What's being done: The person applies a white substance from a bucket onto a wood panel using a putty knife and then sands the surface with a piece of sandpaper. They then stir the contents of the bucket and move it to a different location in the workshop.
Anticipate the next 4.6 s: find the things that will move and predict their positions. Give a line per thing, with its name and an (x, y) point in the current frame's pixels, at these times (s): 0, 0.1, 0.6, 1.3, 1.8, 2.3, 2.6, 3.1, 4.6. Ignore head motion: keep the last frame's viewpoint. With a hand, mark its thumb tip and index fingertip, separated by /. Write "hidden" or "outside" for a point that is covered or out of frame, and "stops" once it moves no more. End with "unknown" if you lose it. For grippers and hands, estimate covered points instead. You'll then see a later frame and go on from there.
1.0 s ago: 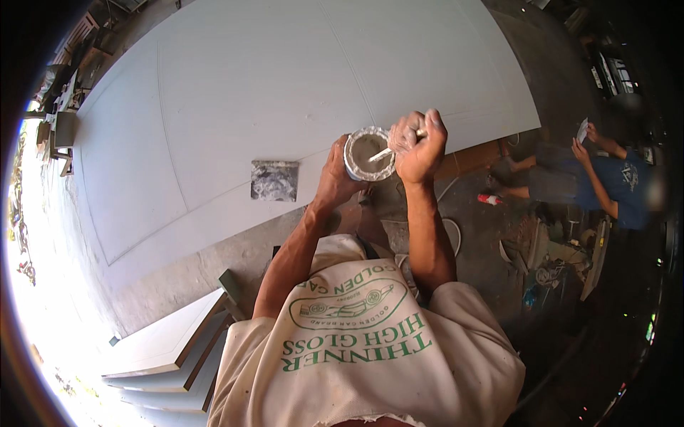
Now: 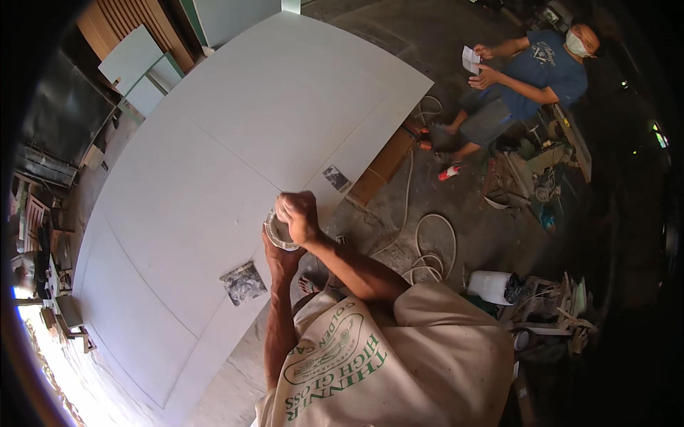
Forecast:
right hand: (279, 199)/(291, 219) (275, 214)/(293, 230) (278, 216)/(293, 229) (290, 193)/(299, 217) (281, 201)/(294, 221) (283, 209)/(300, 225) (283, 203)/(300, 221) (282, 213)/(297, 223) (299, 203)/(308, 219)

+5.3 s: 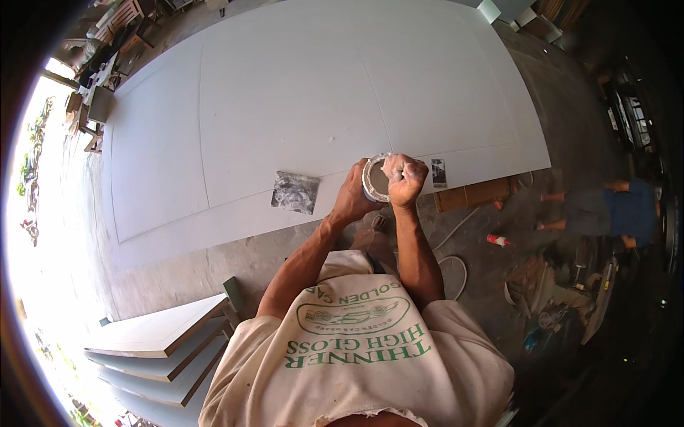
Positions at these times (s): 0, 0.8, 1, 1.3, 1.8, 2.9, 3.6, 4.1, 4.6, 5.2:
round can of putty: (379, 178) (386, 179) (387, 180) (387, 179) (386, 179) (387, 179) (386, 178) (385, 179) (385, 179) (412, 194)
flat wooden stirring stick: (397, 181) (401, 186) (404, 175) (396, 186) (401, 174) (411, 181) (413, 167) (413, 158) (413, 158) (441, 172)
wide metal putty scraper: (295, 192) (295, 192) (295, 192) (295, 192) (295, 192) (295, 192) (295, 192) (295, 192) (296, 194) (255, 207)
narrow metal putty scraper: (438, 173) (438, 173) (438, 173) (438, 173) (438, 173) (438, 173) (438, 173) (438, 173) (436, 188) (442, 191)
left hand: (386, 205)/(374, 162) (386, 201)/(373, 163) (385, 201)/(371, 163) (386, 200)/(373, 163) (388, 201)/(374, 163) (385, 202)/(373, 162) (385, 206)/(376, 167) (318, 203)/(299, 166) (295, 206)/(285, 180) (264, 201)/(247, 189)
right hand: (408, 167)/(402, 180) (431, 157)/(417, 180) (438, 165)/(424, 180) (422, 177)/(411, 192) (430, 164)/(417, 184) (463, 151)/(436, 169) (442, 156)/(420, 170) (438, 171)/(451, 170) (424, 184)/(423, 186) (432, 202)/(433, 198)

